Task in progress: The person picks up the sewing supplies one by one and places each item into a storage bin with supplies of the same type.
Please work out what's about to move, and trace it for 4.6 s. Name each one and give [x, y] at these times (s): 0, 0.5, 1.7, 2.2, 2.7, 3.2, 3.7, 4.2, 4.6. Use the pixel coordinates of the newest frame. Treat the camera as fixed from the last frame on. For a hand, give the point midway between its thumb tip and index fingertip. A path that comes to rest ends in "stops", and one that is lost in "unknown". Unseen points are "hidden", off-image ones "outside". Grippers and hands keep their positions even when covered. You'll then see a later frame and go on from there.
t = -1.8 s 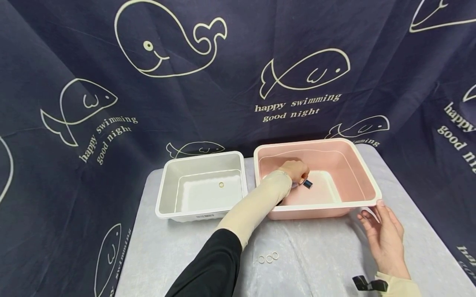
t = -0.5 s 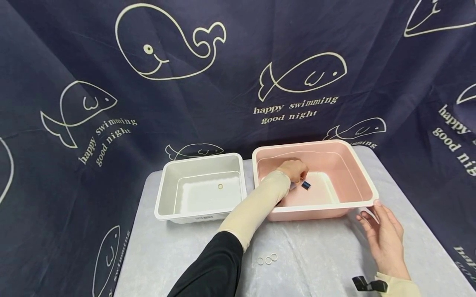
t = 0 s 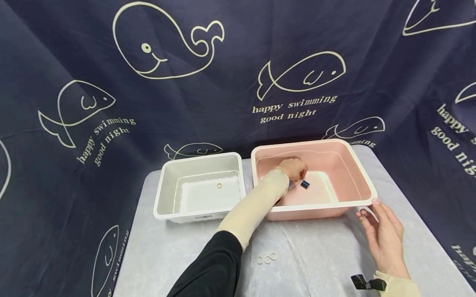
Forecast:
left hand: [304, 178] [309, 176] [288, 165] [245, 177] [209, 190] [186, 201] [165, 206] [157, 208] [158, 208]

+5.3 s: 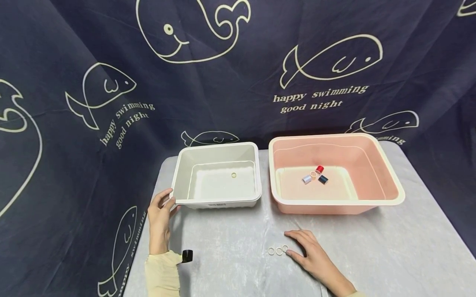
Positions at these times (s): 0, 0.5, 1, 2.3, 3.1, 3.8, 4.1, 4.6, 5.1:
small gold metal ring: [285, 248] [285, 248] [285, 247] [266, 223] [243, 203] [218, 176] [209, 164] [193, 153] [197, 154]
right hand: [290, 244] [289, 248] [289, 249] [269, 225] [245, 206] [221, 178] [212, 166] [196, 154] [199, 153]

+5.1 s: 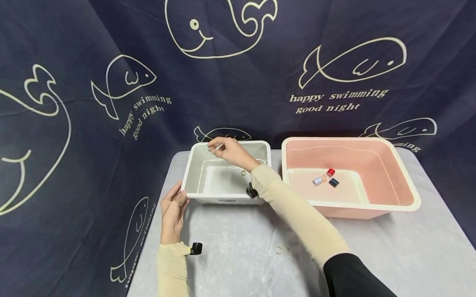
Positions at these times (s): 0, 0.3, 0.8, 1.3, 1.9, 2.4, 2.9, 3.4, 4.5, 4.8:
small gold metal ring: [211, 149] [216, 149] [218, 154] [218, 166] [223, 173] stops
right hand: [213, 149] [217, 150] [220, 155] [222, 167] [228, 174] [230, 177] [229, 176] [222, 171] [207, 159] [203, 162]

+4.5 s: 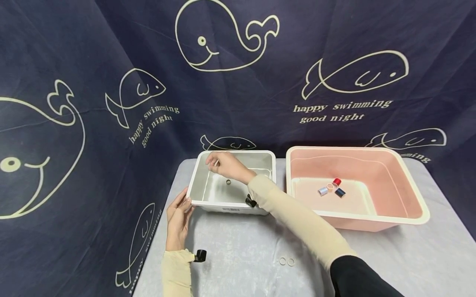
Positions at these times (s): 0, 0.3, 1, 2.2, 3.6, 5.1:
right hand: [212, 166] [208, 169] [212, 184] [258, 226] [281, 233] [292, 260]

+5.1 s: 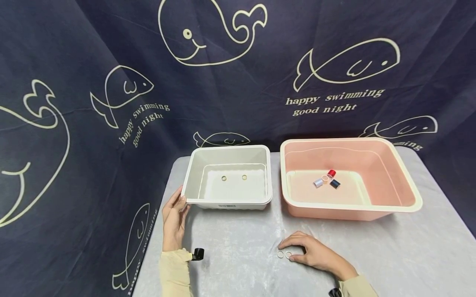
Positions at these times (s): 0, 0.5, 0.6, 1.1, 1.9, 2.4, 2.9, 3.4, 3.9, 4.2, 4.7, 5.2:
small gold metal ring: [288, 254] [289, 256] [289, 256] [289, 255] [290, 244] [286, 232] [281, 225] [278, 223] [272, 217] [268, 209] [260, 197] [254, 184]
right hand: [289, 254] [290, 260] [290, 260] [289, 258] [293, 245] [288, 234] [284, 228] [280, 226] [275, 220] [271, 214] [262, 201] [255, 188]

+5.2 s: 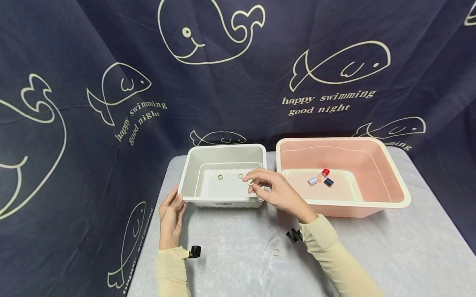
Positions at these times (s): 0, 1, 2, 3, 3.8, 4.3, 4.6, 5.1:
small gold metal ring: [251, 181] [233, 164] [222, 157] [224, 163] [226, 174] [227, 178] stops
right hand: [252, 186] [235, 166] [224, 158] [228, 165] [231, 173] [232, 178] stops

